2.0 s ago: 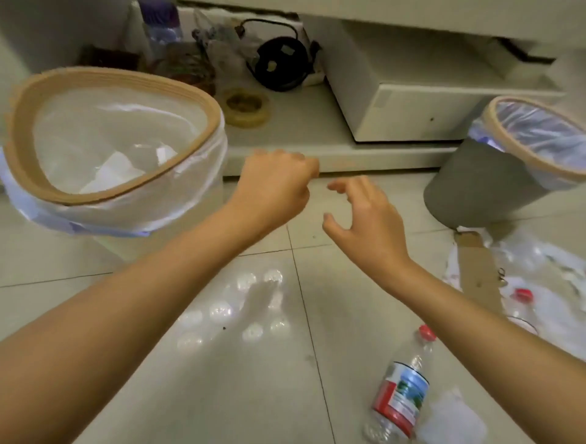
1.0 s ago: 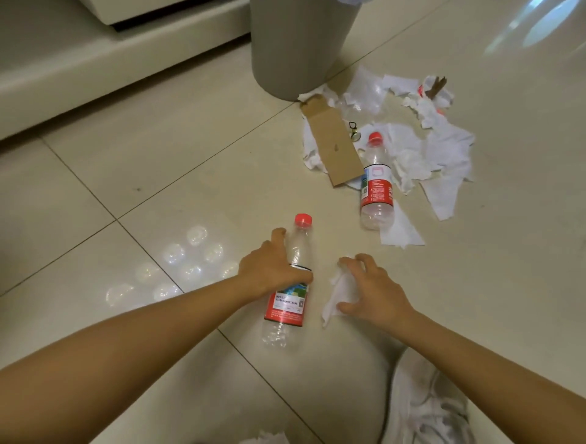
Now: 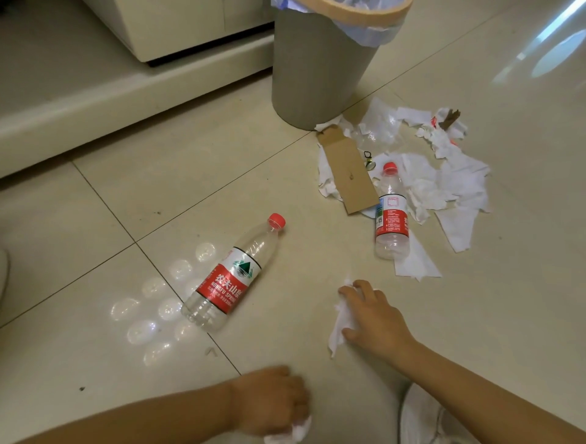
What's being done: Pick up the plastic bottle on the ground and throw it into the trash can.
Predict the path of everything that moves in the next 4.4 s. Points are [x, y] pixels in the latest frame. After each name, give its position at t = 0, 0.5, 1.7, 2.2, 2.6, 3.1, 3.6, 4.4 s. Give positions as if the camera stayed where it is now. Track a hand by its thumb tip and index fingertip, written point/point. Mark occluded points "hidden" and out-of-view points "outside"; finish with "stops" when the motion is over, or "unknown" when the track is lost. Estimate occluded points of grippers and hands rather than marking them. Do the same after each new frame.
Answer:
white tissue piece: [354, 315] [353, 308] [436, 180] [433, 154] [414, 162] [423, 165] [446, 137] [449, 108]
small crumpled white tissue: [296, 361] [304, 319] [329, 291] [337, 205] [359, 186] [384, 159] [402, 154] [404, 135]

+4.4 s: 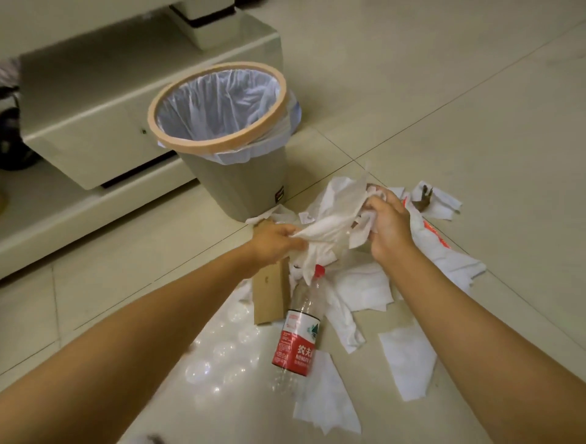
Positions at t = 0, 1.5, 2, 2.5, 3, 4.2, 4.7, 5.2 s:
brown cardboard strip: [271, 284] [271, 284] [269, 281] [238, 284] [239, 273] [148, 106] [178, 102] [182, 83]
white tissue sheet: hidden [290, 233] [317, 244] [313, 248] [326, 229] outside [211, 65] hidden
left hand: [306, 243]/[309, 241] [281, 134]/[284, 112] [288, 254]/[275, 218] [276, 258]/[263, 219] [281, 242]/[279, 211] [214, 48]/[197, 7] [218, 71]/[191, 36] [238, 115]/[228, 92]
right hand: [364, 201]/[364, 187] [295, 160]/[287, 155] [316, 260]/[335, 232] [329, 253]/[326, 245] [353, 219]/[344, 215] outside [248, 69]/[242, 68] [261, 73]/[255, 86]

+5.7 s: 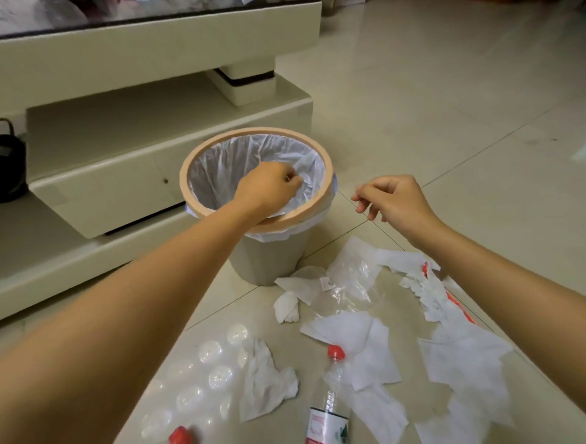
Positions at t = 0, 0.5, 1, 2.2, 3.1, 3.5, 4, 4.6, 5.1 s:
clear plastic wrapper: [353, 273] [353, 273] [348, 273] [353, 207] [292, 195] hidden hidden hidden hidden
crumpled white tissue: [266, 382] [266, 382] [266, 382] [266, 382] [266, 382] [266, 382] [266, 382] [281, 384] [295, 346]
left hand: [297, 174]/[291, 192] [341, 273]/[356, 250] [325, 301]/[321, 274] [346, 224]/[341, 188] [278, 196]/[278, 180] [319, 210]/[314, 197] [302, 329]/[319, 292] [273, 384]/[301, 351] [289, 340]/[297, 331]
right hand: [361, 190]/[354, 201] [369, 275]/[362, 263] [349, 292]/[348, 251] [354, 207]/[347, 178] [291, 167]/[281, 167] [329, 192]/[320, 183] [374, 341]/[342, 314] [376, 403]/[341, 336] [360, 339]/[346, 333]

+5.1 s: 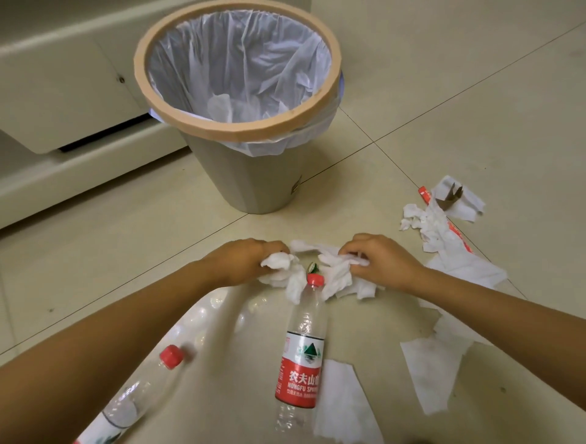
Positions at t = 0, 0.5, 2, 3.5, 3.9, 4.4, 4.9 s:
crumpled white tissue: [285, 273] [256, 180] hidden hidden hidden hidden hidden
large white tissue sheet: [343, 273] [326, 176] [262, 104] [262, 104] [262, 104] hidden hidden
small metal pull ring: [313, 268] [313, 268] [313, 268] [321, 228] [329, 142] hidden hidden
torn crumpled white tissue: [428, 226] [428, 226] [428, 226] [395, 221] [399, 165] [283, 38] [254, 64]
red wrapper strip: [451, 226] [451, 226] [451, 226] [374, 191] [357, 217] stops
left hand: [279, 266]/[288, 258] [259, 178]/[282, 157] [315, 232]/[330, 226] [320, 234]/[325, 225] [327, 155]/[325, 142] [253, 49]/[233, 8] [219, 77]/[211, 22]
right hand: [354, 266]/[339, 260] [337, 169]/[332, 147] [371, 280]/[359, 262] [391, 214]/[384, 207] [388, 153]/[386, 136] outside [250, 28]/outside

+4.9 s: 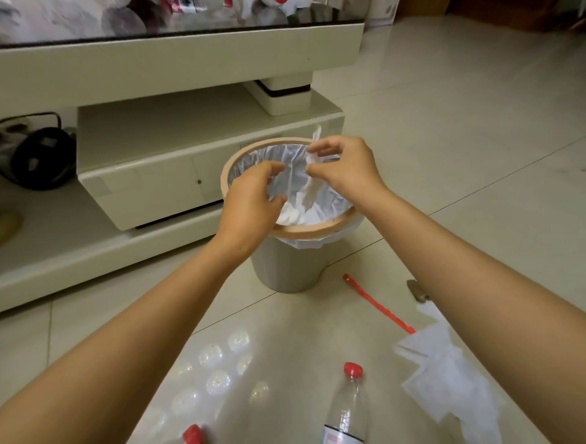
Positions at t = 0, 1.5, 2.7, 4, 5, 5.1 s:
torn crumpled white tissue: [309, 188] hidden hidden [283, 214] stops
red wrapper strip: [378, 305] [378, 305] [277, 307] [283, 303] hidden hidden
wide white tissue sheet: [444, 375] [456, 375] [355, 317] [350, 330] [333, 190] [324, 188]
tapered white tissue piece: outside outside [433, 409] [404, 307] [364, 133] [357, 133]
folded tissue with brown scrap: [423, 298] [423, 298] [423, 298] [381, 285] [344, 128] [341, 128]
left hand: [282, 193]/[282, 160] [456, 393]/[445, 337] [335, 300]/[328, 294] [329, 321]/[330, 320] [317, 162]/[318, 166] [299, 176]/[298, 169]
right hand: [307, 164]/[307, 147] [461, 375]/[451, 341] [446, 375]/[434, 367] [397, 298]/[395, 292] [353, 146]/[359, 141] [347, 147]/[353, 141]

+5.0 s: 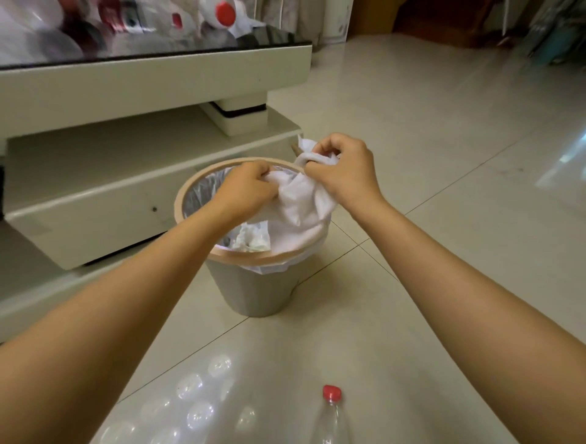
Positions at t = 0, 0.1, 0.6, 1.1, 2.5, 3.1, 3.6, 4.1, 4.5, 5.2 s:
gray trash can with liner: [255, 238] [255, 238] [255, 238] [255, 238] [255, 238] [255, 238] [255, 238] [252, 247] [188, 296] outside
wide white tissue sheet: [295, 209] [287, 206] [268, 222] [268, 222] [268, 222] hidden hidden hidden hidden hidden
triangular white tissue piece: outside outside outside outside outside [260, 197] [263, 229] stops
left hand: [275, 183]/[276, 187] [258, 198]/[257, 190] [221, 207]/[230, 202] [256, 287]/[246, 285] [274, 423]/[271, 404] [264, 380]/[259, 366] [243, 271]/[230, 268] [188, 248]/[185, 250] [60, 287]/[68, 294] outside
right hand: [309, 166]/[314, 161] [303, 167]/[307, 161] [274, 170]/[274, 166] [265, 304]/[271, 298] outside [273, 198]/[275, 193] [288, 203]/[285, 195] [241, 258]/[238, 266] [155, 296]/[150, 273] outside

